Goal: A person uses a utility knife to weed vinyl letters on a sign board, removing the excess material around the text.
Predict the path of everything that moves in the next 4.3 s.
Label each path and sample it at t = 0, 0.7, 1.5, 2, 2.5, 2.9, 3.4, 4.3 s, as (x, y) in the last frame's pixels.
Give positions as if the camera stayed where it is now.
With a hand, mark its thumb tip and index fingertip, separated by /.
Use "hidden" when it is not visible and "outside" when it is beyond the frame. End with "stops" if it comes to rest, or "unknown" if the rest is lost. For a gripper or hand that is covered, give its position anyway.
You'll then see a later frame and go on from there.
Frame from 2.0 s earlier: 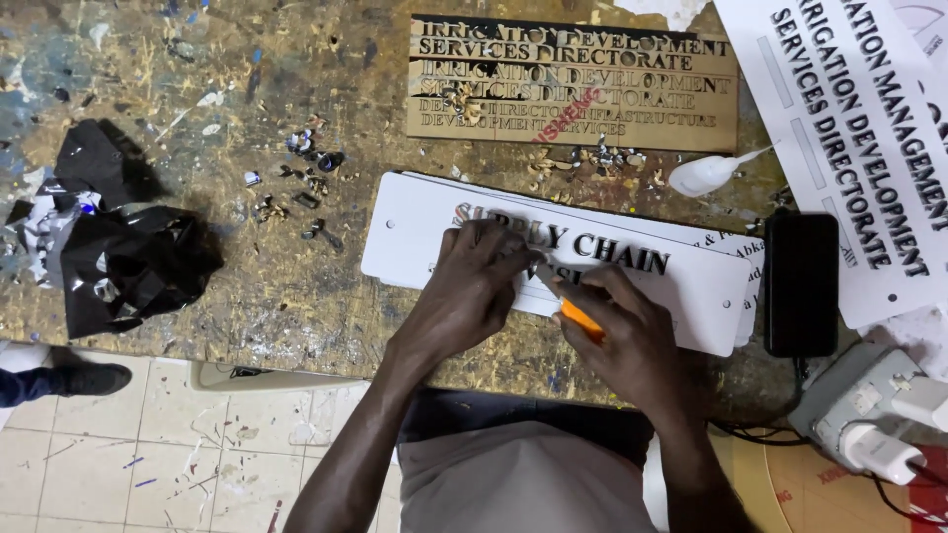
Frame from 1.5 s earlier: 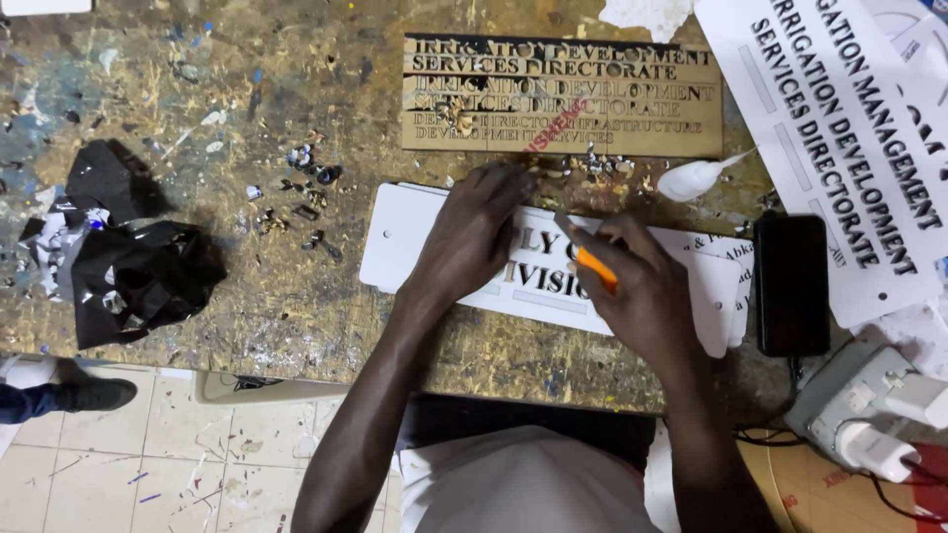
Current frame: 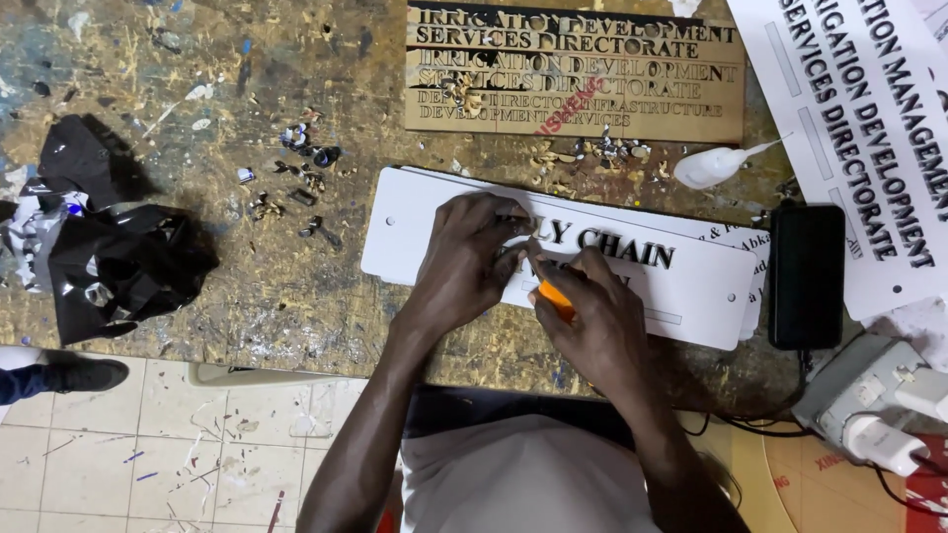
orange utility knife: (560, 301) (560, 302) (563, 303) (583, 322) (585, 318) (588, 320) (580, 314) (553, 318)
left hand: (524, 252)/(530, 232) (521, 259)/(529, 244) (524, 256)/(534, 244) (526, 242)/(546, 229) (537, 237)/(547, 225) (550, 208)/(549, 208) (524, 170)/(532, 169) (529, 254)/(537, 231)
right hand: (540, 299)/(539, 269) (543, 299)/(540, 269) (541, 297)/(545, 266) (558, 295)/(569, 255) (563, 289)/(574, 248) (565, 287)/(574, 245) (549, 299)/(560, 260) (526, 297)/(537, 264)

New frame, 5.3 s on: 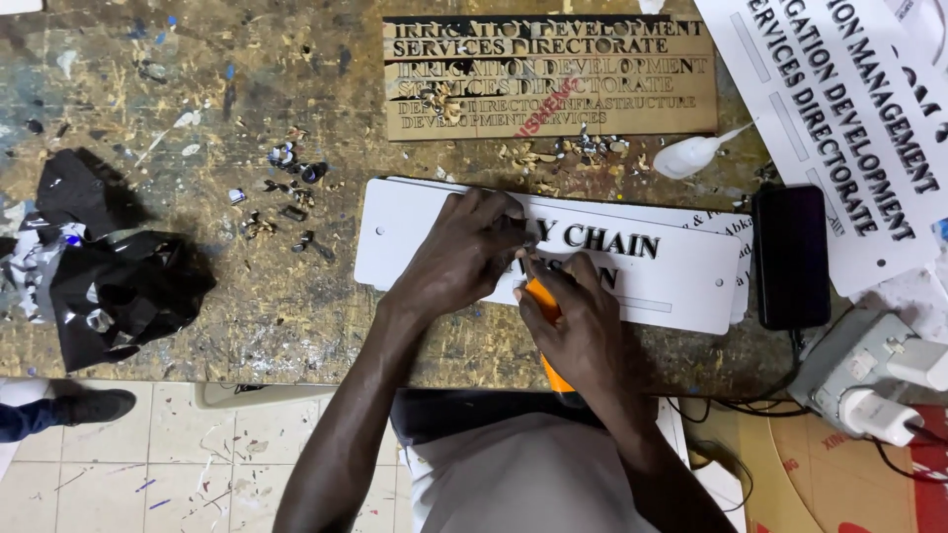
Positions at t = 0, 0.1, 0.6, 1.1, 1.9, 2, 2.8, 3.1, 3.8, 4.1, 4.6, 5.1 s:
orange utility knife: (547, 314) (550, 315) (596, 252) (586, 285) (539, 291) (538, 290) (538, 292) (535, 289) (536, 292) (534, 293) (545, 288) (556, 280)
left hand: (514, 255)/(528, 248) (516, 253)/(532, 248) (514, 217)/(545, 199) (472, 161)/(460, 171) (504, 246)/(503, 217) (505, 249)/(503, 214) (499, 248)/(500, 221) (504, 246)/(504, 220) (506, 250)/(505, 221) (502, 254)/(506, 236) (479, 244)/(502, 234) (495, 224)/(530, 208)
right hand: (521, 294)/(532, 265) (523, 297)/(533, 266) (578, 245)/(575, 215) (564, 287)/(555, 255) (520, 294)/(520, 267) (518, 294)/(519, 266) (518, 288)/(516, 264) (518, 290)/(517, 266) (514, 289)/(518, 267) (516, 291)/(519, 269) (523, 287)/(528, 265) (534, 278)/(541, 249)

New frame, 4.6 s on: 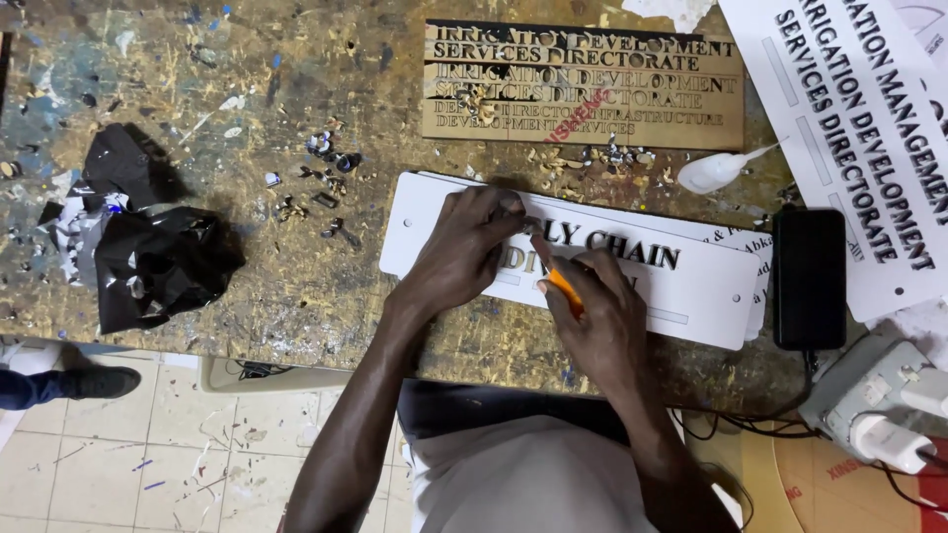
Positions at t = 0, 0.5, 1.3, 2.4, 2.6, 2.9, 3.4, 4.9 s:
orange utility knife: (566, 290) (578, 282) (602, 272) (599, 283) (599, 284) (578, 305) (541, 322) (540, 323)
left hand: (504, 243)/(528, 234) (522, 224)/(558, 210) (537, 217)/(545, 205) (524, 184)/(535, 172) (507, 158)/(518, 122) (483, 189)/(494, 183) (495, 287)/(501, 260) (491, 290)/(504, 281)
right hand: (544, 287)/(551, 266) (557, 279)/(565, 251) (579, 269)/(583, 235) (572, 282)/(575, 251) (573, 285)/(577, 254) (552, 309)/(556, 276) (520, 321)/(519, 295) (519, 317)/(520, 294)

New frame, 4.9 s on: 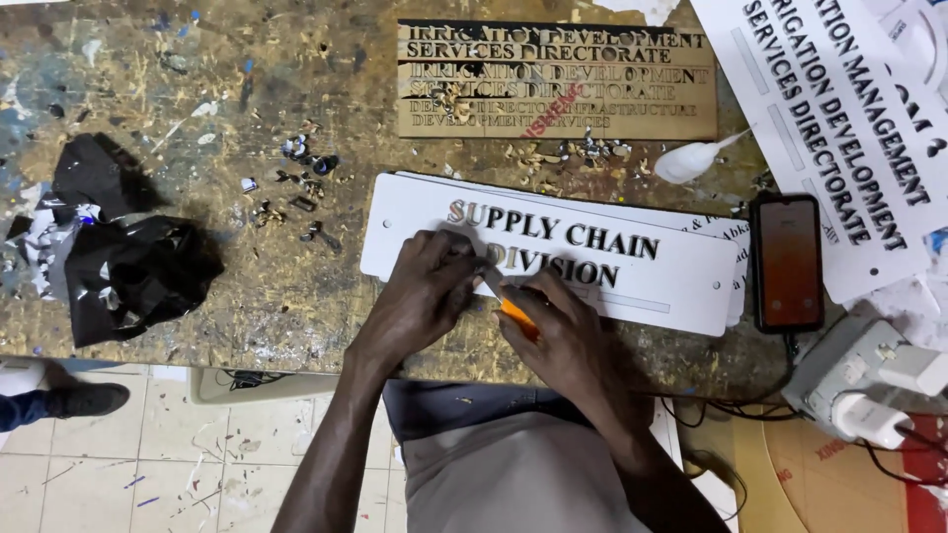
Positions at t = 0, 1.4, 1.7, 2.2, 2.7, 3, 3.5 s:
orange utility knife: (521, 317) (554, 313) (568, 309) (581, 303) (588, 291) (592, 291) (643, 278)
left hand: (471, 286)/(483, 277) (477, 281)/(506, 266) (497, 267)/(501, 250) (498, 267)/(499, 264) (524, 186)/(520, 186) (518, 185)/(526, 182) (532, 264)/(520, 257)
right hand: (501, 312)/(500, 289) (534, 312)/(535, 287) (550, 306)/(550, 279) (558, 303)/(559, 272) (559, 295)/(567, 264) (566, 293)/(573, 260) (618, 275)/(634, 244)

